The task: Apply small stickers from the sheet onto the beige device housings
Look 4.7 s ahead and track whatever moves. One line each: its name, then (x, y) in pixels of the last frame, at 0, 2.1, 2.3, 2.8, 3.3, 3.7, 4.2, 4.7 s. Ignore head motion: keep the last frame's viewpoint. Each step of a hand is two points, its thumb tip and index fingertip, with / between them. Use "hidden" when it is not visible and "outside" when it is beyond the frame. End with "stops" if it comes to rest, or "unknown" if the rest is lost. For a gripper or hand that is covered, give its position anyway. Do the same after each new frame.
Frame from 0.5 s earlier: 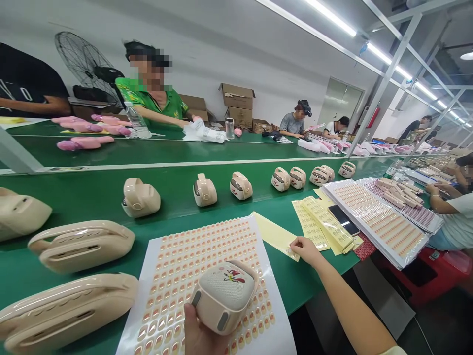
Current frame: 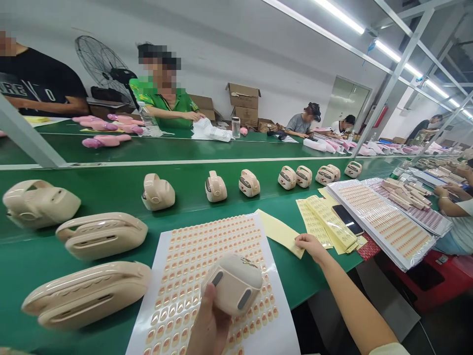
beige device housing with handle: (232, 284) (176, 338) (174, 343) outside (174, 354) (198, 342) (195, 344) (180, 351)
white sheet of orange stickers: (211, 276) (211, 276) (211, 276) (211, 276) (211, 276) (211, 276) (211, 276) (221, 280)
left hand: (210, 280)/(224, 268) outside/(151, 323) outside/(141, 330) outside/(130, 338) outside/(167, 318) outside/(188, 311) outside/(178, 316) outside/(176, 321)
right hand: (292, 243)/(298, 246) (300, 237)/(301, 241) (300, 243)/(301, 247) (261, 312)/(254, 296) (236, 340)/(243, 338) (223, 320)/(229, 324) (228, 316)/(239, 312) (239, 354)/outside

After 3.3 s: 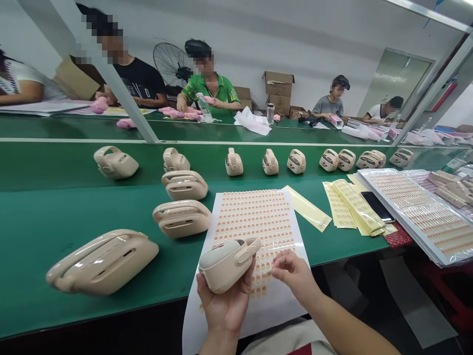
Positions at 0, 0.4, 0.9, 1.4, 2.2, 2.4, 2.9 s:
beige device housing with handle: (227, 264) (240, 263) (238, 264) (229, 265) (225, 263) (226, 263) (255, 280)
white sheet of orange stickers: (251, 247) (251, 247) (251, 247) (253, 241) (256, 237) (257, 236) (251, 241)
left hand: (199, 269)/(222, 245) (217, 266)/(234, 244) (213, 273)/(228, 244) (207, 275)/(227, 248) (194, 276)/(223, 242) (193, 275)/(218, 245) (244, 307)/(241, 255)
right hand: (266, 271)/(270, 273) (258, 253)/(261, 259) (261, 253)/(269, 254) (266, 286)/(262, 290) (270, 279)/(264, 282) (270, 279)/(270, 285) (255, 266)/(258, 263)

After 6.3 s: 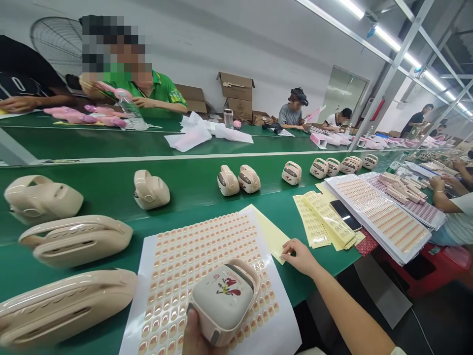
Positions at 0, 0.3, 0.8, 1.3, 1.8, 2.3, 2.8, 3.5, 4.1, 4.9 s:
beige device housing with handle: (224, 300) (226, 294) (228, 295) (226, 295) (230, 293) (232, 296) (210, 310) (169, 338) (180, 345) (195, 345)
left hand: (192, 305)/(213, 283) (205, 287)/(208, 272) (214, 287)/(207, 270) (215, 286)/(205, 270) (219, 286)/(207, 272) (224, 291)/(208, 273) (171, 304)/(191, 283) outside/(136, 311) outside/(164, 307) outside/(175, 311)
right hand: (283, 254)/(284, 257) (272, 257)/(275, 263) (235, 284)/(242, 287) (237, 304)/(227, 312) (245, 292)/(237, 297) (247, 284)/(246, 291) (274, 263)/(272, 269) (245, 345)/(233, 317) (238, 312)/(244, 315) (222, 313)/(227, 323)

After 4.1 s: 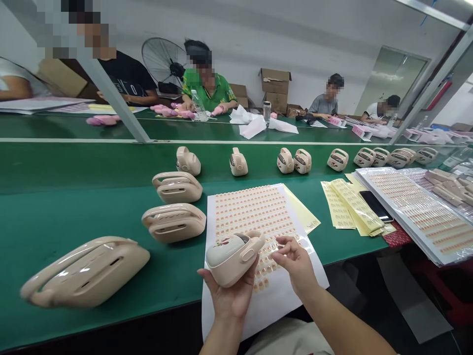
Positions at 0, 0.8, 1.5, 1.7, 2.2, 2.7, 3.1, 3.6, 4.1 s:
beige device housing with handle: (234, 258) (242, 259) (238, 266) (235, 265) (249, 270) (258, 279) (258, 281) (256, 282) (243, 270)
left hand: (200, 266)/(220, 240) (214, 268)/(228, 244) (217, 267)/(228, 246) (217, 265)/(230, 248) (255, 294)/(229, 250) (258, 297)/(250, 256) (257, 301)/(246, 257) (257, 301)/(246, 259) (220, 285)/(234, 250)
right hand: (269, 257)/(273, 261) (258, 253)/(261, 261) (271, 254)/(270, 247) (264, 284)/(260, 276) (274, 254)/(278, 258) (257, 271)/(264, 269) (258, 269)/(263, 271) (259, 286)/(255, 243) (267, 237)/(266, 232)

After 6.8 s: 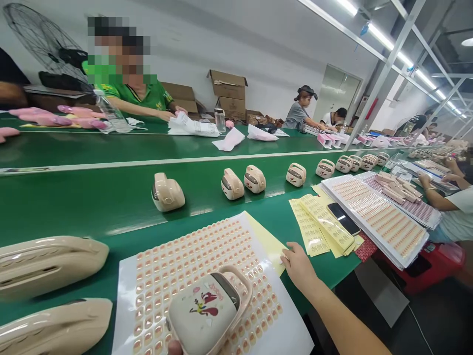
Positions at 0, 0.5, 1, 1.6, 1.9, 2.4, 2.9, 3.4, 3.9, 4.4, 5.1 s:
beige device housing with handle: hidden hidden hidden (213, 325) (218, 322) (219, 323) (218, 322) (219, 322) (206, 334) outside outside
right hand: (276, 260)/(273, 266) (289, 247)/(288, 251) (283, 244)/(284, 251) (229, 307)/(222, 306) (227, 311)/(222, 306) (225, 308)/(219, 307) (224, 311)/(219, 307) (231, 307)/(225, 308) (274, 268)/(271, 271) (283, 254)/(278, 248) outside

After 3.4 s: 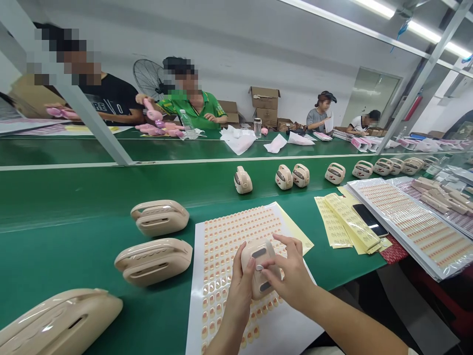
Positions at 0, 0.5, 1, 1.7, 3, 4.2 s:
beige device housing with handle: (260, 268) (249, 275) (216, 293) (221, 286) (225, 293) (250, 308)
white sheet of orange stickers: (248, 272) (248, 272) (248, 272) (248, 272) (254, 262) (251, 277)
left hand: (249, 253)/(244, 243) (237, 259)/(239, 249) (189, 294)/(197, 271) (182, 306)/(205, 270) (203, 305)/(228, 276) (252, 330)/(241, 290)
right hand: (265, 268)/(261, 268) (299, 248)/(296, 250) (306, 244)/(302, 238) (256, 309)/(260, 313) (253, 334)/(245, 337) (253, 297)/(258, 299)

